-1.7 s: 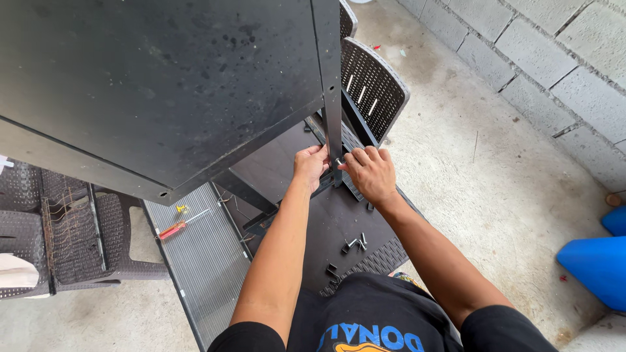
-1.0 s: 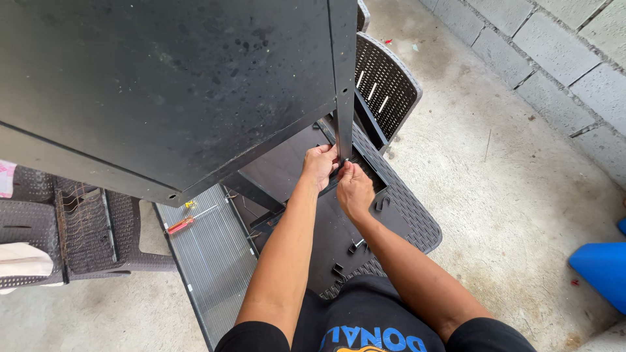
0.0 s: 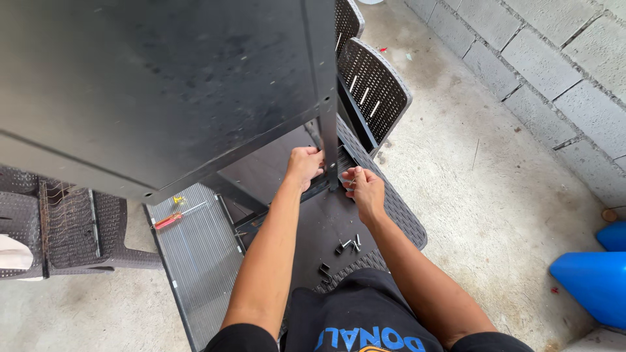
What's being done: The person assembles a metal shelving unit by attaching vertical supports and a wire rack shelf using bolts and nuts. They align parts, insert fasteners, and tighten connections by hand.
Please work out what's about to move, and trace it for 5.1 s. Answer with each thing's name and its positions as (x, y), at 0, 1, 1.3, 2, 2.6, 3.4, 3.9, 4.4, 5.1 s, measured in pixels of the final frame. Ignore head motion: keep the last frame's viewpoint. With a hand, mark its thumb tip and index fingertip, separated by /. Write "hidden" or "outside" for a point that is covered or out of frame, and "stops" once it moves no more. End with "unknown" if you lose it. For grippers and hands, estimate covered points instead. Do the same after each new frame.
small silver hex key: (347, 181) (356, 187) (363, 213) (317, 325) (220, 331) (221, 322) (222, 316) stops
left hand: (328, 148)/(328, 159) (316, 187)/(315, 184) (332, 220)/(331, 223) outside outside outside outside/(14, 346) outside (24, 236)/(17, 234)
right hand: (358, 167)/(348, 172) (355, 179)/(350, 185) (355, 204)/(353, 203) (303, 322)/(303, 318) (203, 328)/(205, 324) (203, 320)/(212, 318) (62, 304)/(79, 301) (11, 252)/(25, 251) (85, 228)/(102, 219)

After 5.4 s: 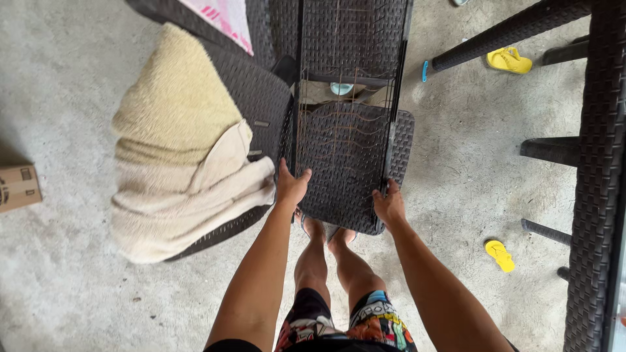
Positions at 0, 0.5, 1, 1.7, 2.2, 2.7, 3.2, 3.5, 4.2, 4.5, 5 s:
long black wire rack shelf: (348, 88) (354, 84) (398, 79) outside hidden hidden hidden hidden hidden hidden hidden
left hand: (310, 171)/(280, 159) (304, 166)/(294, 162) (344, 200)/(339, 193) outside unknown
right hand: (376, 191)/(389, 180) (390, 187)/(396, 181) (440, 213)/(445, 206) outside outside outside unknown

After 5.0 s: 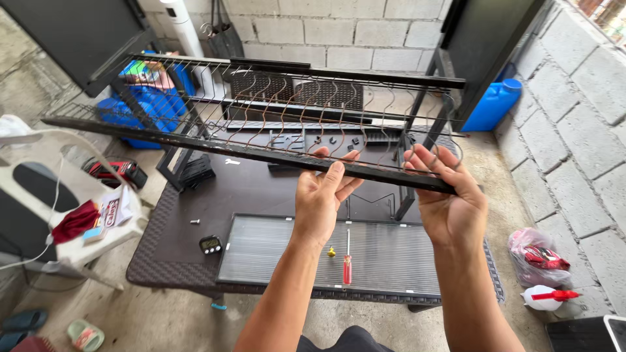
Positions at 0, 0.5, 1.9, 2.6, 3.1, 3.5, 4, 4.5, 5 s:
long black wire rack shelf: (269, 115) (272, 99) (285, 82) (279, 66) (291, 69) (287, 69) (286, 66) (284, 67) (280, 65)
left hand: (336, 164)/(329, 149) (342, 145)/(335, 134) (357, 119)/(344, 110) (359, 110)/(348, 101) (357, 110)/(346, 104) (362, 103)/(344, 97) stops
right hand: (447, 170)/(441, 149) (439, 143)/(433, 128) (432, 116)/(428, 102) (441, 114)/(437, 99) (436, 114)/(433, 100) (435, 107)/(432, 93) (435, 108)/(432, 91) (433, 107)/(429, 92) (438, 92)/(427, 89)

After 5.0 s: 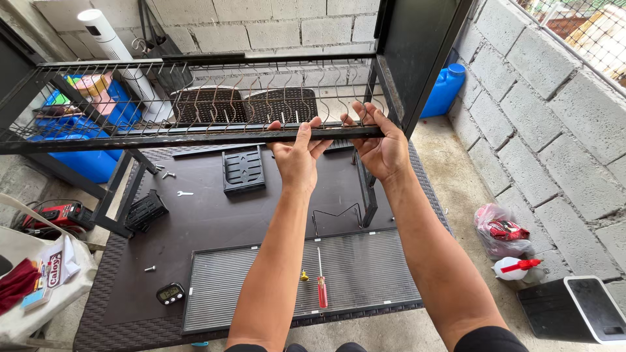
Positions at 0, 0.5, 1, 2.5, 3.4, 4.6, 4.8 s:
long black wire rack shelf: (201, 102) (213, 104) (232, 108) (271, 101) (236, 103) (237, 102) (240, 106)
silver bolt: hidden hidden (403, 212) (419, 145) (413, 131) stops
right hand: (379, 110)/(368, 107) (386, 127)/(374, 129) (398, 161)/(394, 145) (423, 149)/(422, 143) (420, 125)/(419, 120) (418, 126)/(414, 122) (418, 127)/(412, 124)

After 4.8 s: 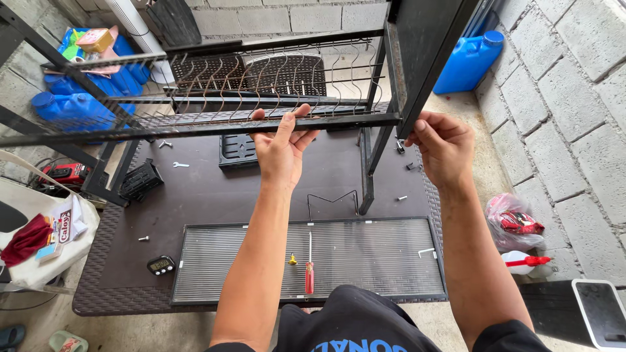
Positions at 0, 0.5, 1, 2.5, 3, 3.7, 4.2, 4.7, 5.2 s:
long black wire rack shelf: (210, 86) (207, 76) (206, 75) (207, 75) (206, 74) (201, 75) (201, 74) (200, 75) (208, 79)
right hand: (421, 121)/(414, 117) (421, 120)/(413, 118) (418, 119)/(412, 123) (420, 105)/(404, 131) (419, 108)/(406, 131) (424, 108)/(413, 134) (422, 111)/(408, 131) (424, 108)/(403, 129) (424, 116)/(415, 150)

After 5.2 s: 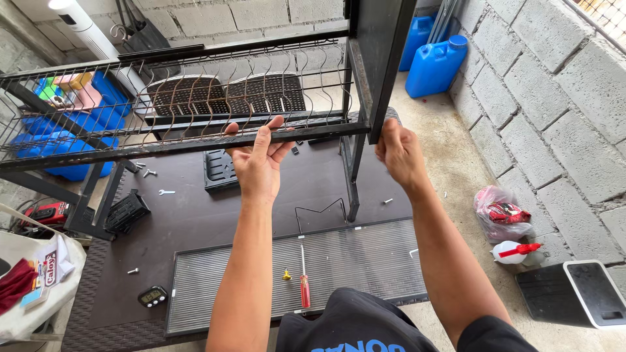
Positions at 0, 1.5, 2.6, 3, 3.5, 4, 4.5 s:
long black wire rack shelf: (181, 106) (190, 119) (85, 119) (73, 116) (26, 121) outside outside
left hand: (262, 130)/(241, 121) (240, 137)/(250, 142) (11, 154)/(2, 145) (14, 152)/(8, 143) outside outside outside
right hand: (392, 120)/(388, 153) (307, 120)/(297, 111) (220, 135)/(225, 137) (44, 141)/(42, 139) (23, 155)/(30, 132) (25, 154)/(39, 144) outside

